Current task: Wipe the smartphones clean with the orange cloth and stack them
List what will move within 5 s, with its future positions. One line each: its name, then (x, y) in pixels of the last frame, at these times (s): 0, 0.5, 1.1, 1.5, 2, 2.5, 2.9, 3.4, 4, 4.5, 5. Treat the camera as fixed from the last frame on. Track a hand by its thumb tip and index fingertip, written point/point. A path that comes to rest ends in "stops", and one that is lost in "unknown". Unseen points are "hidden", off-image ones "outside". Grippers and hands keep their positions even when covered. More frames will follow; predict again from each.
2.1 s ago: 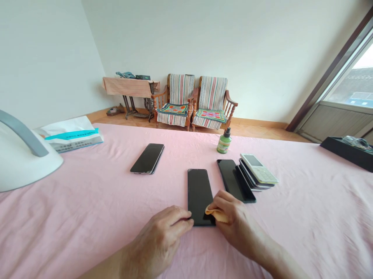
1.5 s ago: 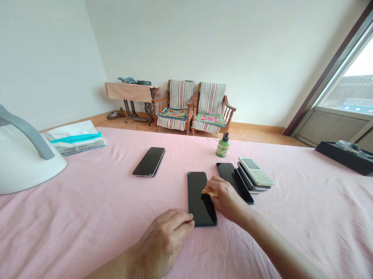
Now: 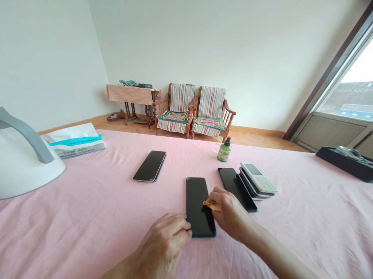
blue gradient smartphone: (200, 206) (200, 207) (198, 212) (200, 214) (202, 210) (203, 211) (204, 210) (205, 210) (204, 211) (196, 204) (190, 200)
orange cloth: (212, 205) (202, 180) (188, 185) (191, 185) (216, 193) (221, 205) (222, 205) (222, 205) (223, 206) (212, 210) (217, 194)
left hand: (181, 237)/(198, 242) (176, 241)/(196, 242) (174, 242)/(197, 241) (175, 243)/(194, 246) (183, 239)/(192, 238) (187, 242)/(193, 231) (185, 235)/(191, 243) (184, 234)/(189, 247) (188, 239)/(197, 231) (191, 237)/(193, 226) (180, 222)/(180, 234)
right hand: (218, 207)/(211, 211) (207, 179)/(202, 185) (193, 183)/(188, 189) (196, 183)/(191, 188) (215, 194)/(215, 202) (214, 198)/(214, 204) (215, 198)/(213, 204) (215, 197)/(214, 205) (214, 197)/(213, 204) (206, 200)/(203, 208) (212, 191)/(210, 197)

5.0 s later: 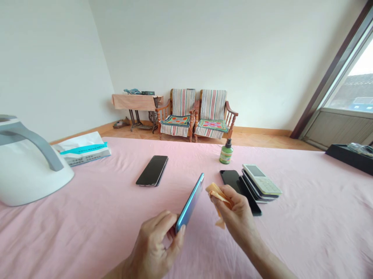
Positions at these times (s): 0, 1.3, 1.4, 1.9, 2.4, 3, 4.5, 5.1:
orange cloth: (217, 198) (206, 188) (199, 202) (206, 195) (202, 213) (203, 213) (222, 190) (216, 200)
left hand: (180, 226)/(180, 239) (183, 227)/(180, 236) (183, 227)/(181, 235) (192, 237)/(189, 221) (184, 233)/(190, 225) (183, 229)/(190, 231) (173, 213)/(181, 206) (176, 203)/(184, 194)
right hand: (211, 194)/(210, 200) (209, 194)/(197, 190) (204, 204)/(191, 197) (211, 200)/(199, 193) (205, 212)/(191, 204) (201, 220)/(189, 212) (221, 187)/(219, 189) (213, 195)/(213, 201)

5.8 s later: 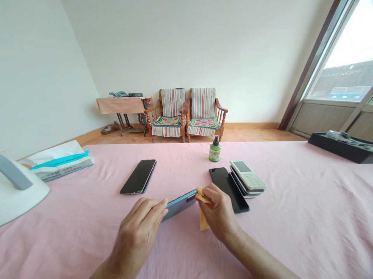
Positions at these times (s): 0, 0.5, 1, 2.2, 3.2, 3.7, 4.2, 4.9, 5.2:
blue gradient smartphone: (177, 205) (178, 205) (178, 204) (172, 207) (169, 206) (175, 204) (164, 207) (173, 214) (177, 215)
orange cloth: (203, 202) (201, 212) (202, 210) (174, 222) (196, 204) (201, 210) (202, 203) (202, 215) (204, 215)
left hand: (164, 211)/(170, 204) (163, 213)/(170, 207) (163, 212)/(169, 205) (161, 215)/(167, 215) (161, 214)/(167, 210) (162, 213)/(166, 209) (155, 205)/(156, 202) (168, 206)/(172, 202) (169, 212)/(172, 196)
right hand: (202, 200)/(205, 210) (203, 206)/(202, 213) (202, 202)/(200, 210) (178, 219)/(167, 211) (198, 205)/(188, 197) (198, 198)/(194, 204) (195, 191)/(195, 199) (192, 195)/(191, 204) (195, 194)/(195, 203)

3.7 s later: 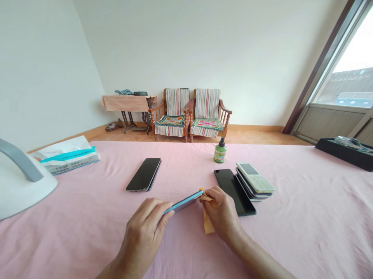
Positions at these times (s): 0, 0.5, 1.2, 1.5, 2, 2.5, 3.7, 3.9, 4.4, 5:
blue gradient smartphone: (182, 203) (171, 205) (180, 212) (183, 214) (185, 216) (182, 209) (184, 216) (185, 217) (185, 216) (187, 213)
orange cloth: (207, 210) (209, 203) (209, 215) (211, 215) (213, 216) (215, 198) (196, 204) (205, 192) (198, 207) (191, 243)
left hand: (169, 211)/(174, 207) (162, 202)/(163, 200) (175, 205)/(178, 200) (176, 210)/(179, 194) (180, 260)/(184, 203) (170, 227)/(178, 219) (173, 240)/(178, 234) (174, 241)/(180, 235) (175, 243)/(180, 234) (183, 251)/(185, 239)
right hand: (204, 198)/(200, 203) (202, 190)/(202, 199) (200, 194)/(198, 204) (202, 193)/(202, 203) (203, 194)/(203, 203) (212, 187)/(211, 192) (199, 206)/(188, 203) (206, 189)/(200, 193) (201, 212)/(190, 210) (194, 248)/(179, 236)

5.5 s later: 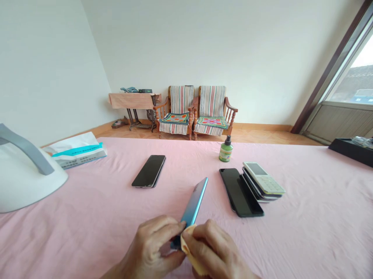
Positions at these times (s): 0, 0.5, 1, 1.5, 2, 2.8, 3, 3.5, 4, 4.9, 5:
blue gradient smartphone: (192, 209) (192, 210) (192, 216) (192, 215) (193, 216) (194, 213) (196, 210) (197, 204) (182, 215) (183, 203) (184, 204)
orange cloth: (191, 249) (200, 217) (205, 207) (201, 221) (211, 192) (208, 216) (194, 233) (198, 238) (203, 232) (205, 223) (204, 226)
left hand: (183, 240)/(187, 238) (179, 236)/(186, 236) (177, 241)/(183, 247) (179, 240)/(186, 244) (179, 240)/(184, 247) (182, 238)/(188, 237) (182, 238)/(186, 239) (174, 231)/(186, 231) (172, 236)/(180, 230) (173, 223)/(185, 213) (173, 223)/(185, 213)
right hand: (196, 246)/(181, 237) (205, 220)/(191, 214) (211, 210)/(199, 205) (208, 221)/(193, 213) (215, 199)/(205, 197) (210, 214)/(196, 202) (202, 234)/(184, 221) (199, 229)/(185, 224) (203, 216)/(196, 211) (209, 225)/(197, 217) (208, 226)/(197, 220)

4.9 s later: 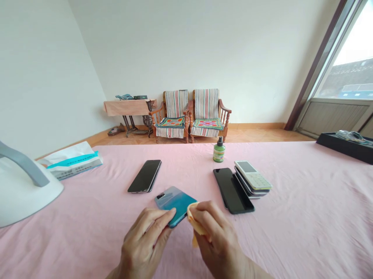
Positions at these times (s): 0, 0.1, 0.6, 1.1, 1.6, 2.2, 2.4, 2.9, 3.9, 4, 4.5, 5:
orange cloth: (195, 222) (194, 225) (203, 217) (202, 219) (193, 232) (191, 233) (198, 224) (193, 228) (190, 229) (189, 229) (191, 228) (201, 223)
right hand: (200, 223)/(187, 216) (199, 224)/(187, 219) (201, 219)/(191, 216) (201, 219)/(193, 216) (197, 227)/(187, 226) (194, 230)/(183, 220) (198, 225)/(188, 221) (197, 228)/(186, 221) (196, 229)/(183, 222) (196, 230)/(183, 224) (197, 227)/(185, 222) (200, 223)/(190, 215)

